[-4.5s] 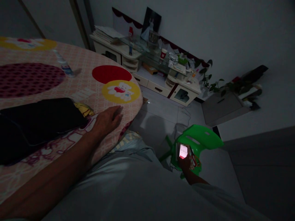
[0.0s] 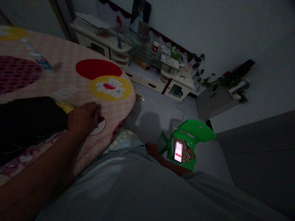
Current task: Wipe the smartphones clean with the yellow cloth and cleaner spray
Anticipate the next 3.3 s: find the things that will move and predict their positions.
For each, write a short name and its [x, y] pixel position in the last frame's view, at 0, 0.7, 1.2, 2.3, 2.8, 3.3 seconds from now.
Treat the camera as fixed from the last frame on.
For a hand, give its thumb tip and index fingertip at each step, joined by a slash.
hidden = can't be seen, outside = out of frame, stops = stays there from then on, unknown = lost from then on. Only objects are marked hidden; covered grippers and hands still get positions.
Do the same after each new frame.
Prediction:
left hand: [100, 110]/[101, 107] [83, 104]/[78, 95] [84, 110]/[75, 106] [73, 117]/[67, 114] [63, 118]/[69, 114] [43, 119]/[48, 114]
right hand: [147, 146]/[143, 148] [146, 146]/[142, 145] [144, 146]/[141, 145] [134, 140]/[128, 137] [72, 111]/[66, 106] [18, 106]/[17, 103]

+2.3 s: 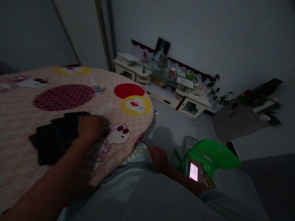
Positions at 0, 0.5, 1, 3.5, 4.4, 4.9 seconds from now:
yellow cloth: hidden hidden hidden hidden [60, 107] [73, 114]
smartphone with blue back: [76, 122] [76, 122] [76, 122] [76, 122] [76, 122] [36, 130]
left hand: [107, 127]/[103, 124] [101, 127]/[105, 124] [89, 127]/[92, 123] unknown
right hand: [151, 154]/[146, 150] [108, 122]/[105, 118] [80, 117]/[78, 114] unknown

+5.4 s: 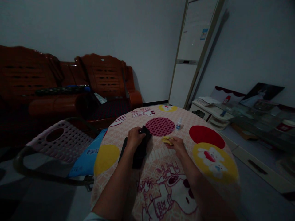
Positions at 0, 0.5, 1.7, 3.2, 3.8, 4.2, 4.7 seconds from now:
yellow cloth: [167, 141] [174, 136] [162, 140] [170, 132] [164, 139] [162, 141] [175, 134]
smartphone with blue back: [144, 138] [164, 139] [162, 136] [167, 148] [163, 140] [161, 138] [167, 146]
left hand: [145, 134]/[143, 130] [161, 133]/[161, 131] [158, 133]/[164, 137] [166, 135]/[173, 139] [160, 134]/[164, 135] [158, 132]/[164, 135] [167, 136]/[172, 139]
right hand: [168, 139]/[168, 139] [177, 134]/[175, 135] [163, 146]/[157, 143] [173, 137]/[168, 132] [168, 143]/[163, 142] [166, 144]/[161, 143] [179, 137]/[174, 134]

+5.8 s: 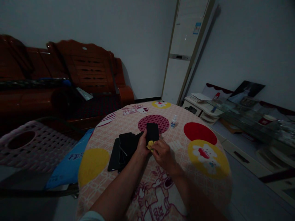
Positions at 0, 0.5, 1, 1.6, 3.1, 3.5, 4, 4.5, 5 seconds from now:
yellow cloth: [150, 145] [160, 140] [170, 134] [164, 135] [167, 134] [173, 139] [173, 133] [168, 134] [169, 133]
smartphone with blue back: [152, 135] [155, 138] [161, 145] [160, 151] [159, 147] [160, 144] [163, 146] [163, 150] [162, 148]
left hand: [147, 130]/[158, 132] [151, 131]/[159, 133] [160, 135]/[166, 138] [162, 136]/[166, 140] [159, 134]/[165, 139] [160, 136]/[161, 134] [166, 143]/[169, 138] [168, 147]/[171, 138] [166, 143]/[168, 137]
right hand: [154, 149]/[149, 150] [164, 143]/[158, 143] [174, 138]/[169, 135] [168, 138]/[164, 135] [170, 137]/[166, 135] [177, 136]/[175, 134] [178, 134]/[174, 132] [174, 136]/[167, 132] [174, 136]/[169, 132]

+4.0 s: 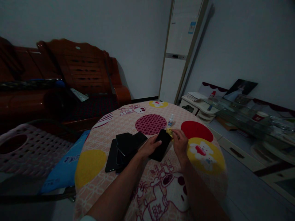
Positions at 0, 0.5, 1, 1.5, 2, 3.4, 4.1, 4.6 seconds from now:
yellow cloth: [170, 132] [165, 133] [166, 132] [168, 135] [157, 136] [156, 143] [166, 141] [171, 140]
smartphone with blue back: [160, 145] [160, 149] [159, 147] [161, 146] [152, 137] [147, 135] [152, 133] [157, 145]
left hand: [164, 142]/[166, 137] [165, 146]/[168, 137] [163, 142]/[166, 136] [164, 140]/[165, 138] [151, 131]/[151, 130] [144, 128]/[144, 128] [149, 131]/[147, 129] [155, 141]/[155, 136]
right hand: [175, 133]/[171, 131] [171, 135]/[164, 131] [171, 135]/[167, 131] [171, 134]/[170, 131] [160, 139]/[157, 135] [158, 141]/[156, 137] [168, 136]/[166, 133] [169, 136]/[169, 134]

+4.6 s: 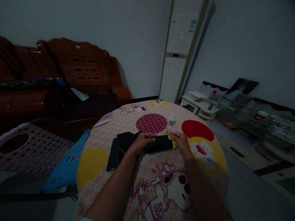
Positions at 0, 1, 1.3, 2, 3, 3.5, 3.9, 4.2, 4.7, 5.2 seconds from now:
yellow cloth: [172, 139] [168, 138] [167, 138] [157, 148] [170, 140] [178, 135] [159, 136] [159, 138] [173, 133] [162, 137]
smartphone with blue back: [158, 144] [157, 140] [159, 138] [149, 131] [158, 142] [167, 131] [152, 134] [150, 134] [155, 137] [159, 146]
left hand: [156, 140]/[156, 136] [157, 135]/[156, 136] [158, 135]/[157, 136] [146, 129]/[146, 130] [159, 137]/[157, 137] [153, 131]/[154, 135] [148, 129]/[156, 132] [145, 128]/[154, 129] [149, 131]/[159, 132] [158, 134]/[164, 137]
right hand: [170, 136]/[169, 133] [171, 134]/[168, 133] [168, 135]/[165, 136] [156, 143]/[155, 146] [171, 134]/[169, 135] [180, 131]/[179, 131] [162, 141]/[158, 136] [160, 141]/[158, 133] [177, 131]/[178, 127] [165, 136]/[162, 134]

